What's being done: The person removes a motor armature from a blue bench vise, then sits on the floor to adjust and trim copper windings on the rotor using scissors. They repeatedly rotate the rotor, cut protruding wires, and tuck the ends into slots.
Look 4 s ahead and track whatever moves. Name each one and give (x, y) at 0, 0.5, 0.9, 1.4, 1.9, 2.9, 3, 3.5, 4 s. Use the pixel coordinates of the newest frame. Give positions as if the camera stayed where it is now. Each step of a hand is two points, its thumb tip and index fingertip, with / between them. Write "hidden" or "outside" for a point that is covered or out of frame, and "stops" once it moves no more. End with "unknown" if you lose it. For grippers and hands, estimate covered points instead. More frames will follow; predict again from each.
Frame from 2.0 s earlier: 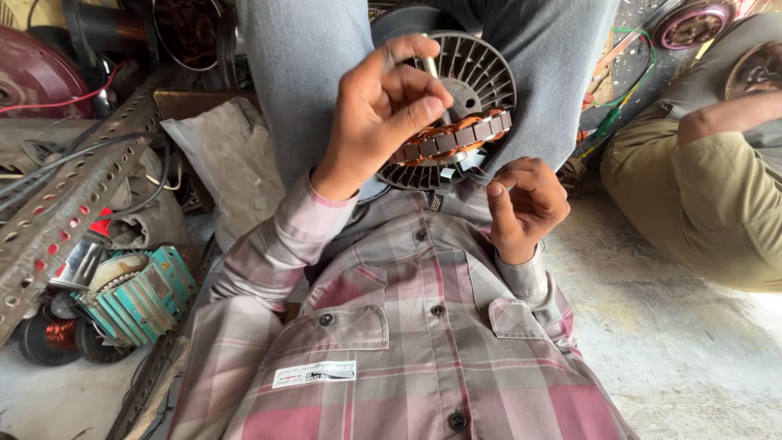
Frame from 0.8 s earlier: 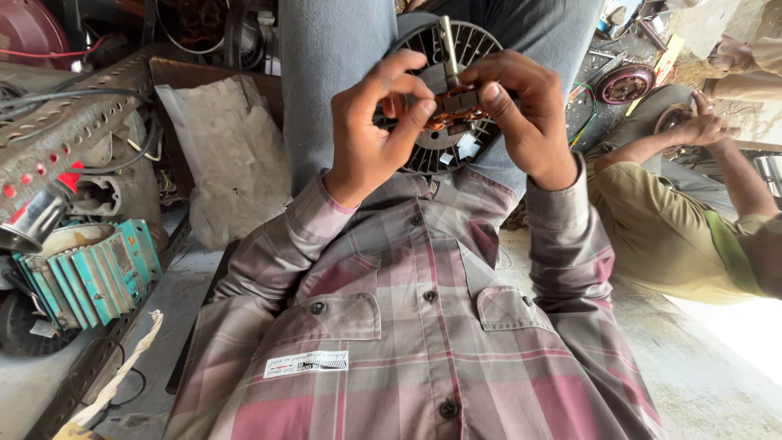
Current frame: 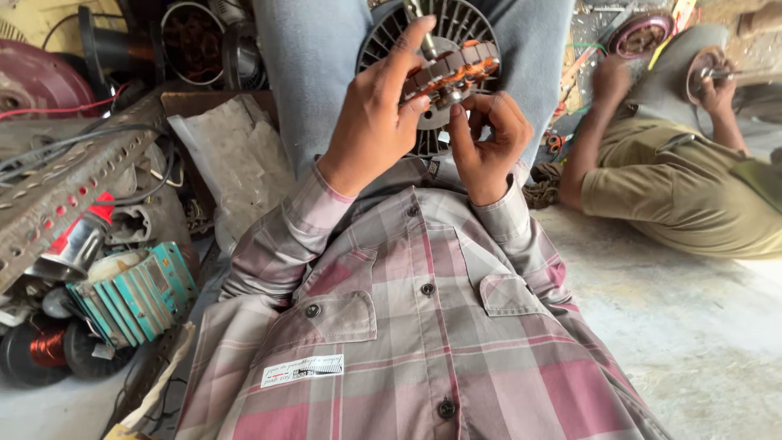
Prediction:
copper-wound rotor with steel shaft: (450, 71) (441, 70) (440, 78) (440, 80) (443, 72) (449, 73) (449, 73) (436, 85) (431, 88)
left hand: (426, 96)/(424, 18) (403, 114)/(399, 81) (415, 134)/(408, 121) (416, 108)/(431, 93) (406, 112)/(408, 93) (409, 114)/(407, 102) (412, 120)/(409, 111) (434, 127)/(443, 108) (415, 133)/(416, 121)
right hand: (456, 102)/(463, 105) (438, 87)/(444, 80) (440, 119)/(447, 118) (437, 119)/(455, 100) (425, 103)/(442, 89) (438, 111)/(452, 112) (439, 126)/(453, 125) (470, 132)/(484, 130) (426, 133)/(442, 114)

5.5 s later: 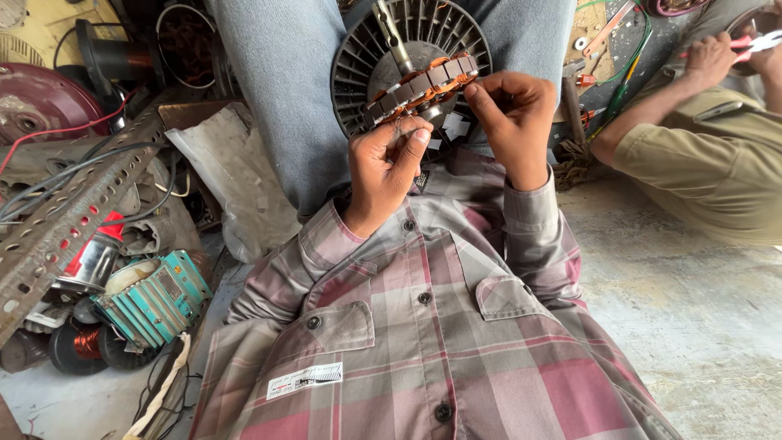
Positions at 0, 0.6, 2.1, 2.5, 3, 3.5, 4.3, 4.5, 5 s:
copper-wound rotor with steel shaft: (422, 89) (417, 95) (422, 95) (423, 92) (430, 82) (438, 79) (423, 82) (427, 82) (425, 93)
left hand: (425, 131)/(431, 126) (418, 134)/(424, 129) (413, 133)/(407, 124) (414, 130)/(409, 121) (424, 106)/(419, 114) (433, 95)/(439, 100) (426, 112)/(427, 108) (418, 115)/(424, 111) (411, 145)/(381, 59)
right hand: (469, 86)/(472, 97) (402, 130)/(412, 125) (447, 108)/(454, 108) (450, 103)/(458, 105) (449, 100)/(459, 100) (430, 123)/(437, 112) (432, 91)/(436, 79) (454, 88)/(456, 81) (443, 124)/(449, 110)

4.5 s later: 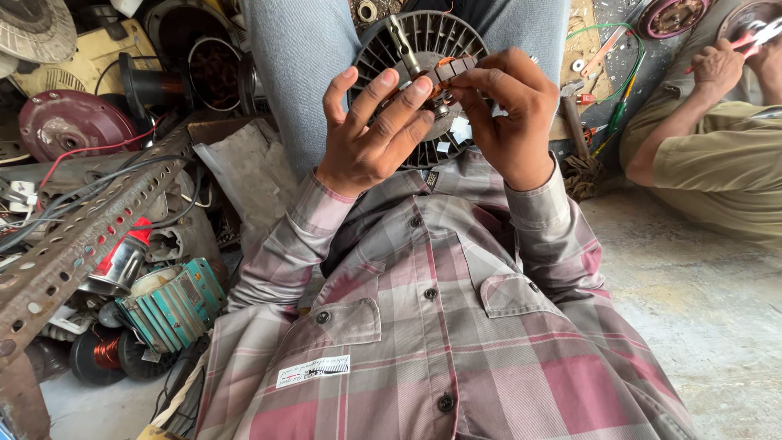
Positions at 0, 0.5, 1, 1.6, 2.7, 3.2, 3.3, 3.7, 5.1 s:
copper-wound rotor with steel shaft: (433, 83) (431, 90) (437, 80) (437, 79) (429, 116) (417, 122) stops
left hand: (426, 115)/(431, 112) (420, 133)/(391, 56) (431, 108)/(447, 105) (450, 112)/(452, 106) (434, 172)/(382, 72) (420, 173)/(363, 82) (420, 174)/(361, 83) (415, 183)/(359, 89) (415, 178)/(362, 95)
right hand: (459, 87)/(459, 79) (449, 122)/(455, 109) (454, 100)/(461, 103) (445, 117)/(453, 113) (446, 149)/(448, 155) (456, 158)/(474, 140) (429, 160)/(446, 144) (426, 171)/(431, 159) (426, 184)/(462, 148)

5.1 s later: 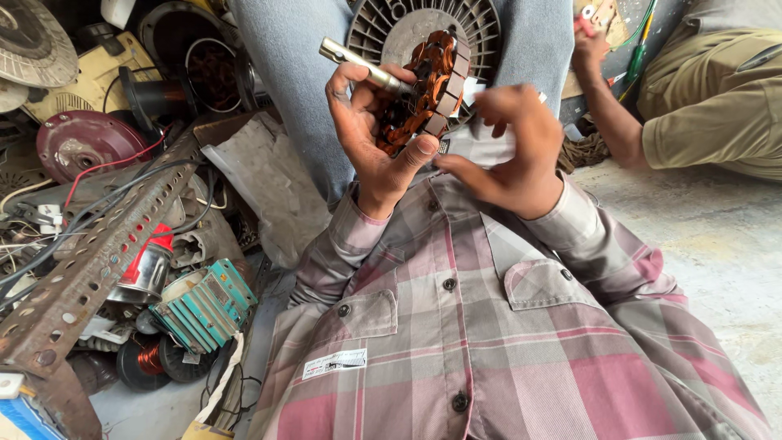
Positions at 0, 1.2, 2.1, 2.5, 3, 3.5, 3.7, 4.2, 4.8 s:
right hand: (443, 153)/(479, 108) (454, 137)/(468, 117) (453, 146)/(469, 125) (462, 143)/(487, 108) (449, 155)/(477, 116) (454, 138)/(471, 119) (464, 114)/(478, 157) (456, 131)/(454, 139) (457, 148)/(474, 129)

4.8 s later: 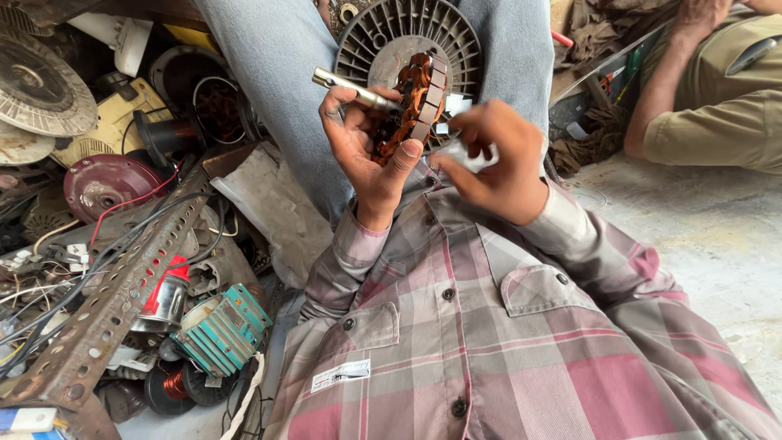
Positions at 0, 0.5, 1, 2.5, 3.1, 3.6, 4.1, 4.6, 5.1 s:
copper-wound rotor with steel shaft: (415, 105) (415, 106) (416, 105) (402, 77) (401, 75) (398, 70) stops
dark-handled metal scissors: hidden hidden hidden hidden hidden (572, 24) (444, 131) stops
left hand: (418, 144)/(354, 88) (418, 143)/(356, 86) (414, 144)/(356, 87) (367, 85)/(362, 49) (399, 127)/(387, 111) (400, 93)/(400, 80) (409, 87)/(407, 78) stops
right hand: (447, 156)/(462, 136) (442, 147)/(457, 130) (442, 137)/(449, 134) unknown

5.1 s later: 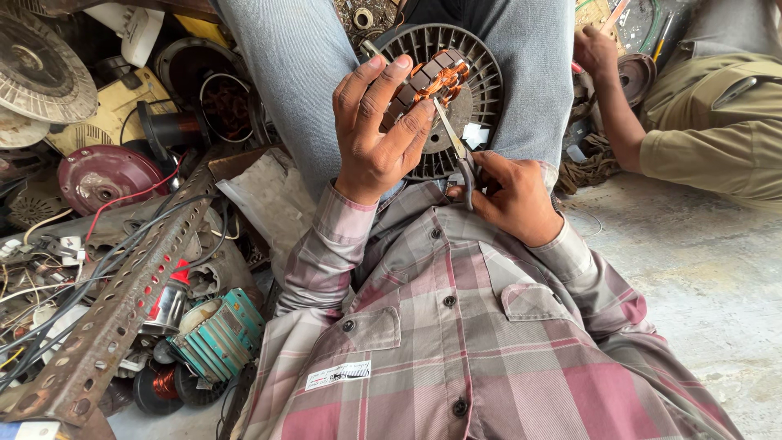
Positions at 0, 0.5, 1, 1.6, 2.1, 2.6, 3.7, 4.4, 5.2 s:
copper-wound rotor with steel shaft: (426, 88) (426, 88) (423, 88) (426, 101) (416, 117) (413, 103) (425, 104) (419, 111) (419, 111)
dark-handled metal scissors: (459, 150) (456, 150) (469, 149) (498, 83) (494, 76) stops
left hand: (432, 109)/(432, 100) (433, 112)/(430, 105) (427, 111)/(428, 105) (399, 79)/(377, 28) (391, 67)/(370, 32) (399, 88)/(377, 72) (451, 140)/(441, 142) (401, 87)/(371, 24) (420, 47)/(401, 24)
right hand: (459, 192)/(468, 162) (448, 197)/(465, 167) (454, 180)/(474, 161) (496, 138)/(512, 105) (452, 123)/(459, 113) (456, 68)/(424, 82) (432, 132)/(437, 119) (411, 58)/(417, 43) (465, 79)/(480, 71)

